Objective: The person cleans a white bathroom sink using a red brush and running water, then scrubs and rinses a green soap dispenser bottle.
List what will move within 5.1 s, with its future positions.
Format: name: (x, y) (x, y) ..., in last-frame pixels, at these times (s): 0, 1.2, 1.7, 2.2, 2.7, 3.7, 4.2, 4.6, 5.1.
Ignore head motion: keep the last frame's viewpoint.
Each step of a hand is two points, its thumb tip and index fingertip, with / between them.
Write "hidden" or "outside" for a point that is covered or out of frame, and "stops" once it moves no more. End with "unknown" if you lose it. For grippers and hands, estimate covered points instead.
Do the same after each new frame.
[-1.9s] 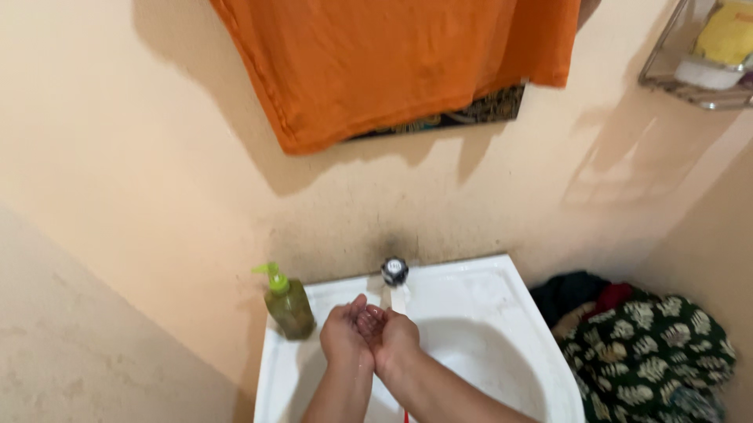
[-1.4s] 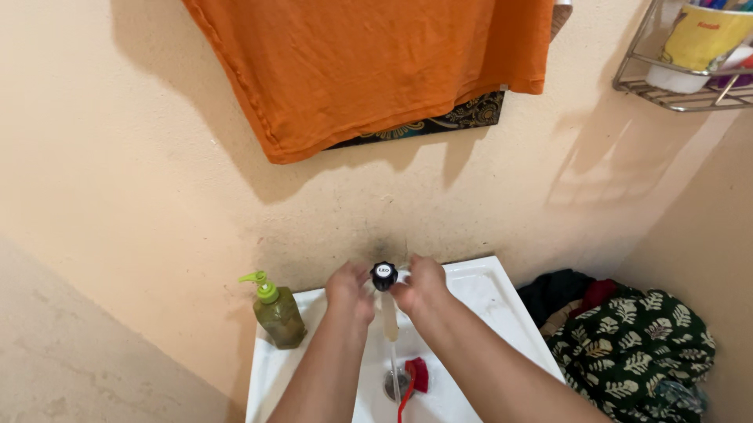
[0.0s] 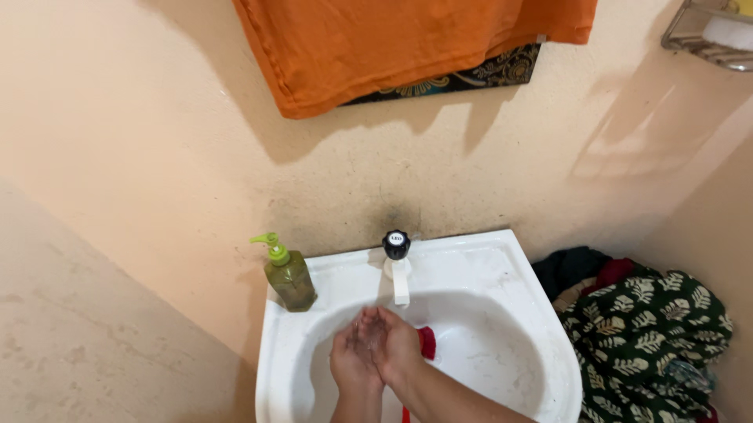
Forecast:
red scrub brush: (425, 350) (425, 350) (408, 372) (429, 380) (500, 324) (483, 278) (505, 275) (558, 286) (603, 315)
left hand: (348, 324)/(365, 310) (374, 287)/(373, 292) (393, 343)/(396, 339) (372, 325)/(371, 325) (392, 288)/(374, 273) (394, 295)/(393, 292) (390, 294)/(391, 287) (386, 294)/(386, 286) (385, 292)/(384, 286)
right hand: (382, 309)/(373, 314) (430, 299)/(424, 308) (395, 395)/(398, 390) (459, 373)/(454, 372) (480, 304)/(474, 291) (454, 278)/(453, 280) (466, 278)/(456, 268) (498, 294)/(495, 302) (536, 330)/(523, 322)

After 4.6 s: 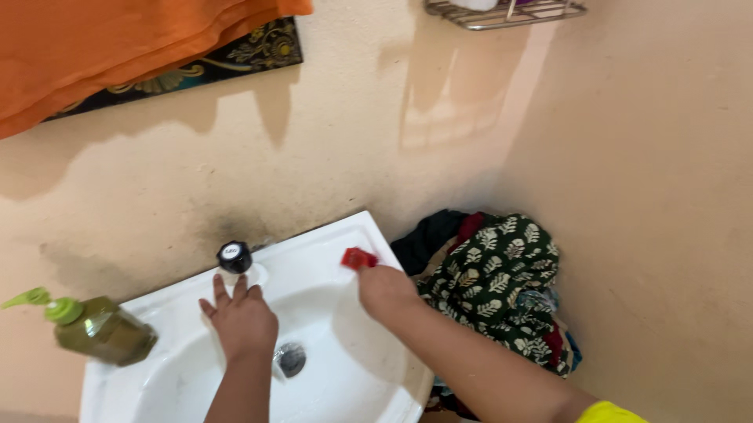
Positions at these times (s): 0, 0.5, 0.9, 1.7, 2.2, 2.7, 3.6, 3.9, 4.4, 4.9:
red scrub brush: (364, 264) (394, 288) (401, 302) outside (351, 395) (366, 334) (301, 380) (317, 361) (314, 362) (328, 374)
left hand: (256, 305)/(259, 295) (254, 303)/(256, 297) (258, 302)/(260, 289) (266, 299)/(267, 270) (265, 296)/(273, 272) (270, 306)/(276, 282) (274, 313)/(280, 287) stops
right hand: (373, 274)/(375, 281) (406, 301)/(397, 295) (410, 309)/(401, 302) outside (393, 379)/(398, 377) (385, 359)/(390, 358) (309, 366)/(314, 373) (319, 360)/(319, 361) (317, 364)/(316, 364) (315, 385)/(302, 360)

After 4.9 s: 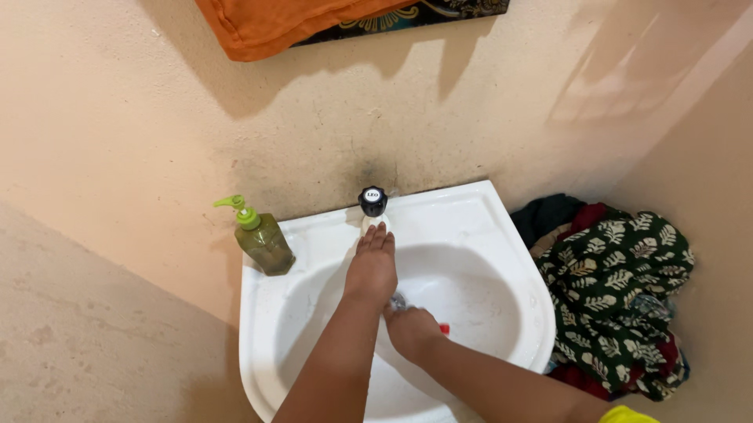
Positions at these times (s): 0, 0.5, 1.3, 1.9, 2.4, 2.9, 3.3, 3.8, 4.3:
red scrub brush: (421, 324) (432, 303) (393, 297) (424, 290) (404, 291) (423, 308) (428, 305) (408, 304) (421, 279)
green soap dispenser bottle: (262, 241) (262, 241) (262, 241) (262, 241) (258, 232) (320, 270) (395, 327) (369, 310) (387, 298)
left hand: (381, 258)/(388, 234) (384, 255)/(390, 234) (384, 258)/(388, 236) (384, 263)/(389, 238) (303, 241)/(229, 224) (346, 270)/(307, 260) (410, 313)/(394, 290) (378, 333)/(363, 295) (396, 308)/(386, 279)
right hand: (406, 331)/(394, 307) (434, 320)/(426, 305) (355, 314)/(355, 302) (427, 306)/(421, 301) (408, 299)/(401, 289) (425, 306)/(424, 306) (446, 301)/(443, 297) (415, 312)/(417, 304) (425, 281)/(427, 276)

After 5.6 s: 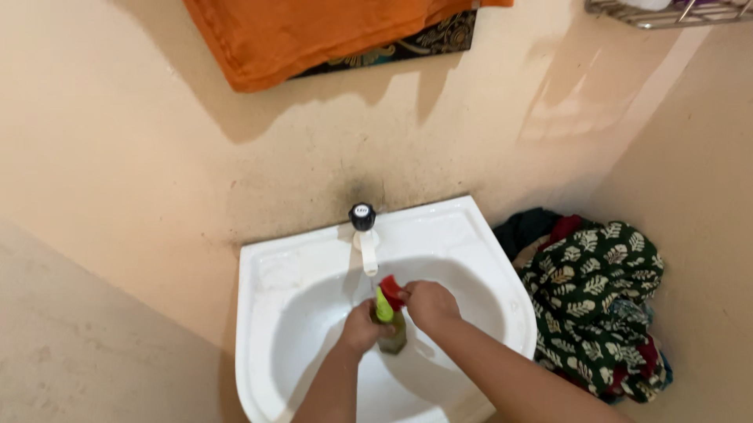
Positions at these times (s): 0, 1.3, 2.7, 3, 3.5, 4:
red scrub brush: (401, 296) (391, 285) (402, 287) (393, 309) (386, 300) (400, 295)
green soap dispenser bottle: (388, 324) (385, 322) (347, 306) (328, 314) (317, 311) (322, 311)
left hand: (392, 333)/(384, 306) (397, 336)/(376, 304) (361, 323)/(336, 291) (332, 340)/(312, 297) (330, 333)/(313, 295) (333, 333)/(316, 295)
right hand: (400, 293)/(404, 298) (400, 287)/(407, 284) (398, 292)/(397, 299) (388, 301)/(394, 314) (391, 316)/(391, 307) (398, 306)/(390, 302)

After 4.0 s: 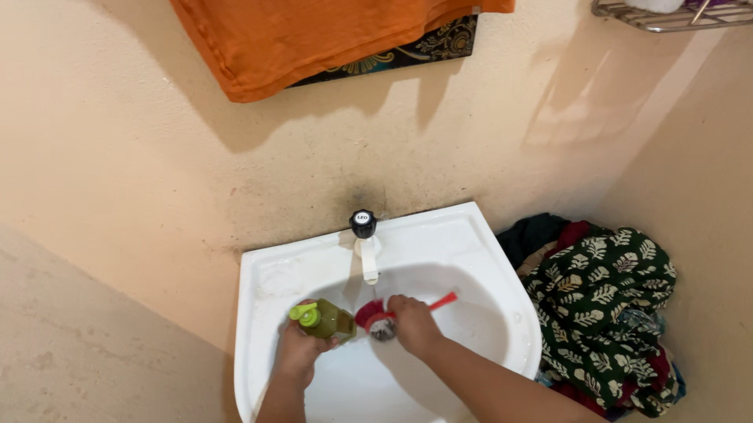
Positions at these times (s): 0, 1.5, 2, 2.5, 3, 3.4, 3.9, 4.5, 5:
red scrub brush: (400, 313) (457, 288) (446, 292) (441, 226) stops
green soap dispenser bottle: (325, 320) (390, 331) (367, 318) (380, 315) (376, 300) (462, 228) (476, 219) (463, 217) (463, 217)
left hand: (334, 343)/(319, 304) (388, 339)/(376, 310) (371, 338)/(354, 299) (382, 347)/(381, 300) (367, 326)/(373, 272) (412, 248)/(398, 203) (359, 303)/(371, 297) (337, 290)/(342, 280) (352, 289)/(364, 279)
right hand: (402, 317)/(394, 313) (454, 297)/(443, 287) (446, 294)/(440, 281) (443, 231)/(437, 229) (414, 316)/(391, 286) (420, 258)/(448, 218) (459, 246)/(479, 226) (388, 282)/(379, 281) (389, 283)/(378, 277)

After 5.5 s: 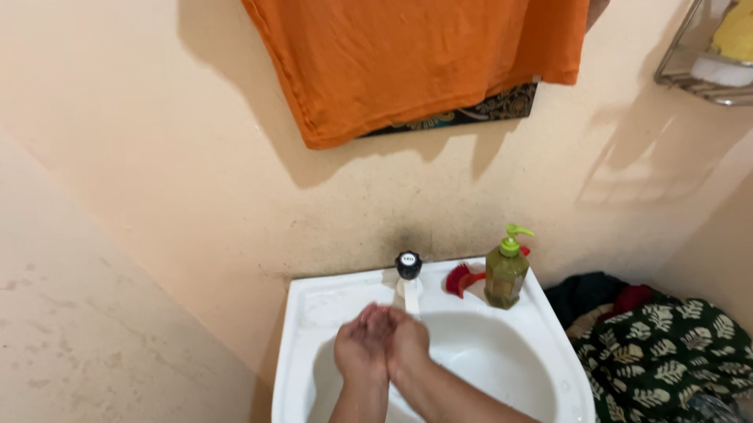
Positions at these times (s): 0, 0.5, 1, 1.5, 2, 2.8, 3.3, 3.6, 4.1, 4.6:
left hand: (354, 322)/(370, 309) (376, 321)/(381, 316) (388, 341)/(399, 332) (377, 352)/(391, 339) (375, 330)/(382, 327) (365, 337)/(372, 323) (359, 336)/(366, 327) stops
right hand: (391, 311)/(383, 308) (426, 316)/(421, 319) (421, 336)/(411, 332) (416, 342)/(405, 338) (427, 319)/(420, 322) (411, 320)/(398, 315) stops

